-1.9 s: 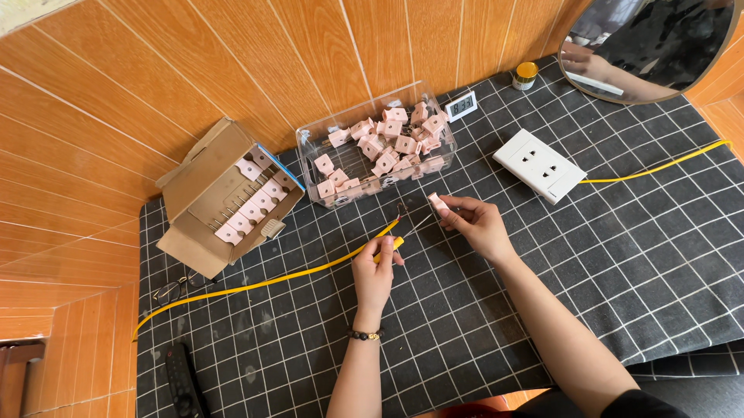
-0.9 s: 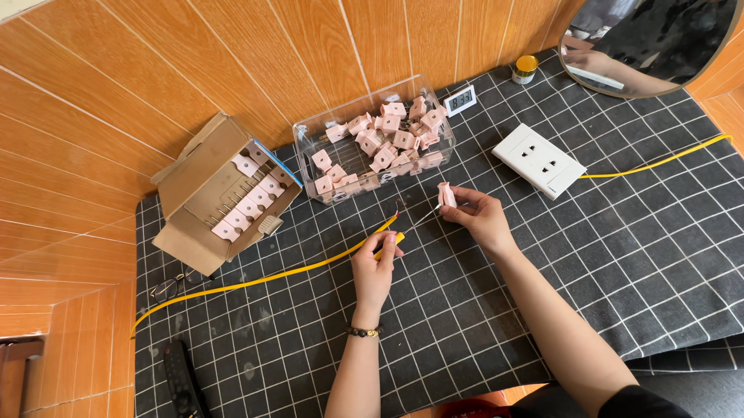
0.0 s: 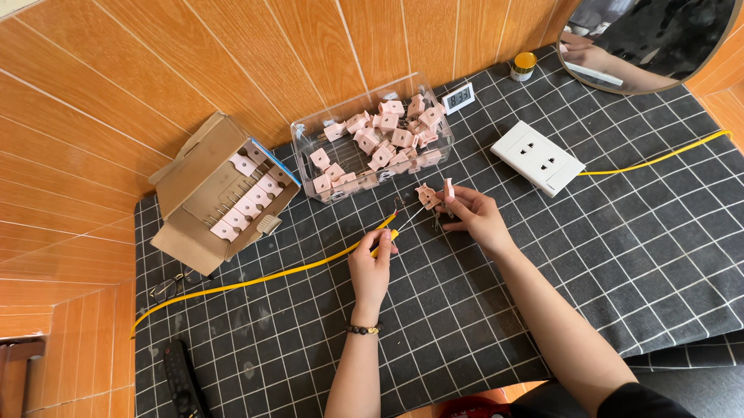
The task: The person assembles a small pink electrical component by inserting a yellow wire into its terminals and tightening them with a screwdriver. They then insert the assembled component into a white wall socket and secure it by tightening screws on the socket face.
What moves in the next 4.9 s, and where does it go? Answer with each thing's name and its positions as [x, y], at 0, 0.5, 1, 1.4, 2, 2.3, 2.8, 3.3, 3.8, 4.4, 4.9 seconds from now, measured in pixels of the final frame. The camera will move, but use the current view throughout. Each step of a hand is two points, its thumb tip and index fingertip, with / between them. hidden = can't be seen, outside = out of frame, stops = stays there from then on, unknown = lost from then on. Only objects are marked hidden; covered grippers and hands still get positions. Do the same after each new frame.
pink plug casing half: [449, 190] [434, 203] [457, 186] [472, 181] stops
metal plug prong: hidden [437, 235] [437, 235] [437, 235] [436, 236] [435, 236] [434, 237] [433, 236] [438, 212] [451, 203] [462, 206]
right hand: [444, 197]/[443, 186] [431, 217]/[431, 197] [462, 190]/[458, 180] [473, 191]/[490, 165] [430, 218]/[425, 199] [440, 223]/[438, 217] [441, 237]/[439, 234] [441, 237]/[439, 233] [439, 217]/[436, 209] [456, 202]/[452, 192] [468, 198]/[462, 193]

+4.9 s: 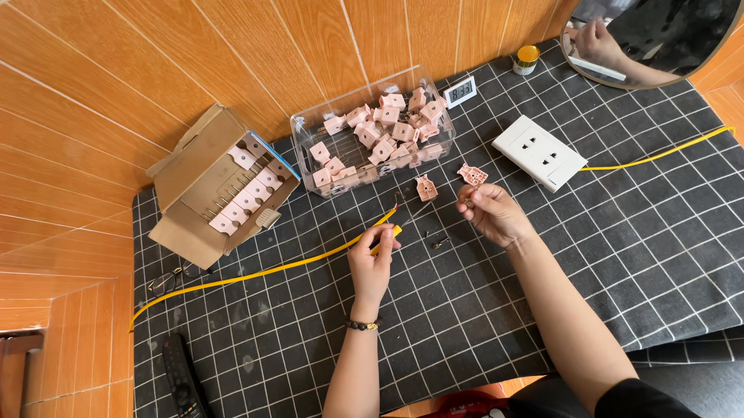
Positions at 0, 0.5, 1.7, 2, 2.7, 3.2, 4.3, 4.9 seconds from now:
metal plug prong: [465, 202] [458, 198] [449, 205] [449, 205] [447, 202] [444, 205] stops
left hand: [388, 231]/[394, 228] [399, 237]/[397, 227] [396, 239]/[400, 233] [390, 236]/[398, 236] [397, 236]/[397, 229] [385, 232]/[395, 234] [374, 227]/[385, 234] [377, 230]/[388, 234]
right hand: [471, 194]/[465, 189] [467, 190]/[458, 185] [451, 203]/[447, 202] [449, 206]/[446, 202] [448, 206]/[444, 200] [444, 206]/[441, 201] [450, 198]/[445, 194] [441, 206]/[440, 199]

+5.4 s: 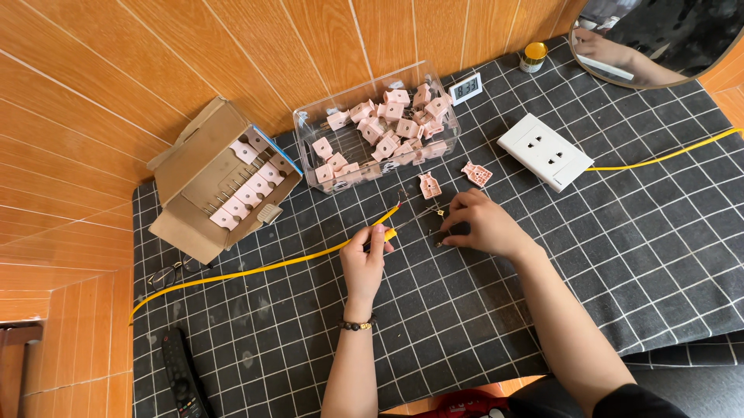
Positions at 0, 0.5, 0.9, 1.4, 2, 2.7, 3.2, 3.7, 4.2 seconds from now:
metal plug prong: [442, 243] [444, 226] [436, 225] [446, 204] [449, 203] [449, 204] [445, 207] [444, 207] [448, 203]
left hand: [380, 227]/[390, 232] [379, 228]/[389, 231] [379, 227]/[390, 230] [397, 232]/[396, 224] [400, 235]/[397, 225] [397, 236]/[396, 222] [389, 231]/[392, 226] [384, 229]/[394, 234] [398, 235]/[396, 221]
right hand: [445, 242]/[446, 230] [445, 230]/[446, 222] [438, 228]/[435, 222] [453, 200]/[447, 196] [456, 201]/[448, 196] [452, 204]/[449, 199] stops

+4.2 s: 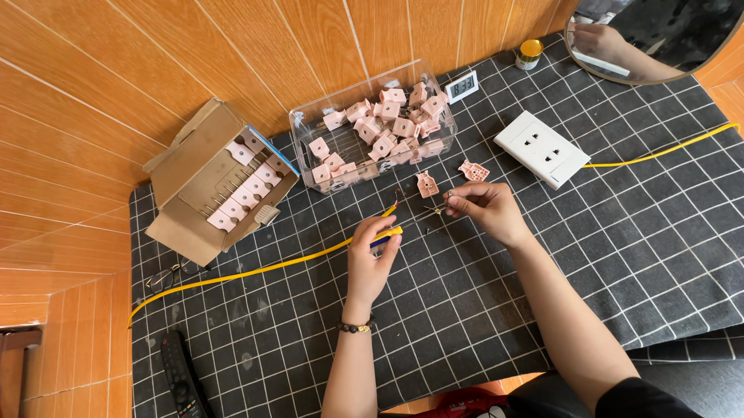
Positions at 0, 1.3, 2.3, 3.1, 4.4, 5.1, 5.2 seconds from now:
yellow and blue screwdriver: [399, 230] [398, 229] [399, 232] [443, 258] stops
metal plug prong: [446, 200] [448, 198] [445, 202] [463, 178] [446, 201] [441, 216] [441, 217]
yellow electrical cable: [264, 268] [264, 268] [264, 268] [264, 268] [286, 276] stops
left hand: [397, 233]/[394, 218] [399, 234]/[395, 222] [393, 232]/[398, 227] [429, 243]/[429, 237] [421, 239]/[423, 231] [424, 241]/[425, 235] [425, 243]/[427, 236]
right hand: [449, 202]/[445, 196] [453, 198]/[448, 191] [446, 205]/[444, 198] [463, 180]/[463, 176] [452, 198]/[446, 193] [445, 213]/[438, 208] [445, 213]/[439, 208]

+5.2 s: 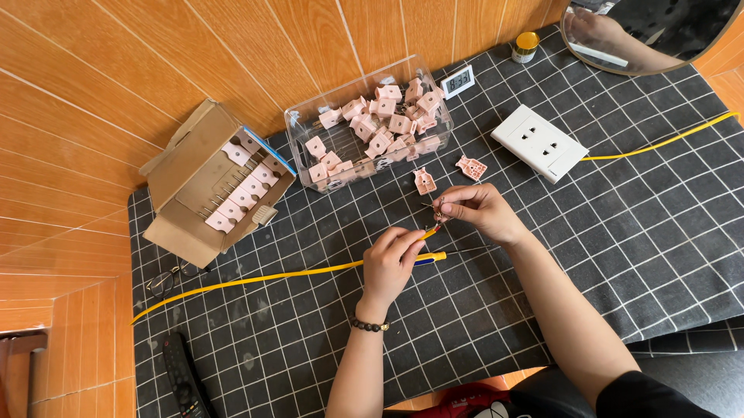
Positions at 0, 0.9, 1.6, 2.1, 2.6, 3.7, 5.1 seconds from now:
yellow and blue screwdriver: [442, 255] [441, 256] [392, 228] [391, 228] [394, 231] stops
metal plug prong: [438, 214] [442, 201] [444, 199] [442, 200] [441, 200] stops
left hand: [422, 240]/[424, 233] [435, 263]/[427, 251] [380, 232]/[383, 227] [377, 231]/[381, 229] [390, 235]/[389, 231] [393, 232]/[393, 228] [392, 235]/[396, 228]
right hand: [442, 210]/[436, 205] [448, 188]/[442, 184] [447, 190]/[442, 185] [444, 195]/[439, 190] [443, 197]/[438, 192] [439, 202]/[435, 195] [441, 203]/[437, 196]

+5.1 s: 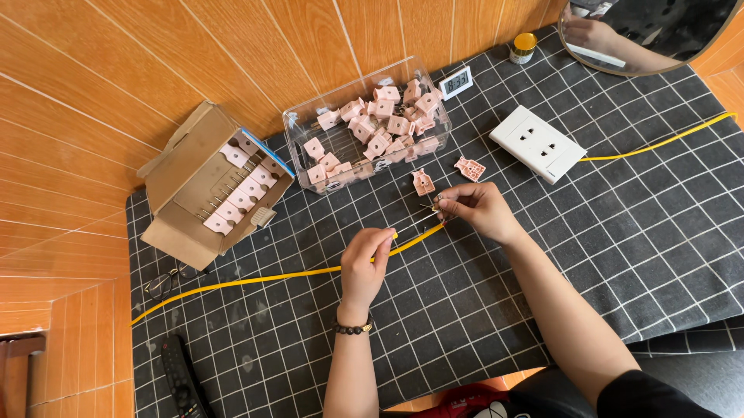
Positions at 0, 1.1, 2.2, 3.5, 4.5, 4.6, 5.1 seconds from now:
yellow and blue screwdriver: [394, 235] [361, 226] stops
metal plug prong: [437, 207] [443, 215] [422, 191] [430, 193] stops
left hand: [390, 237]/[395, 230] [429, 245]/[427, 235] [418, 239]/[418, 225] [420, 241]/[423, 232] stops

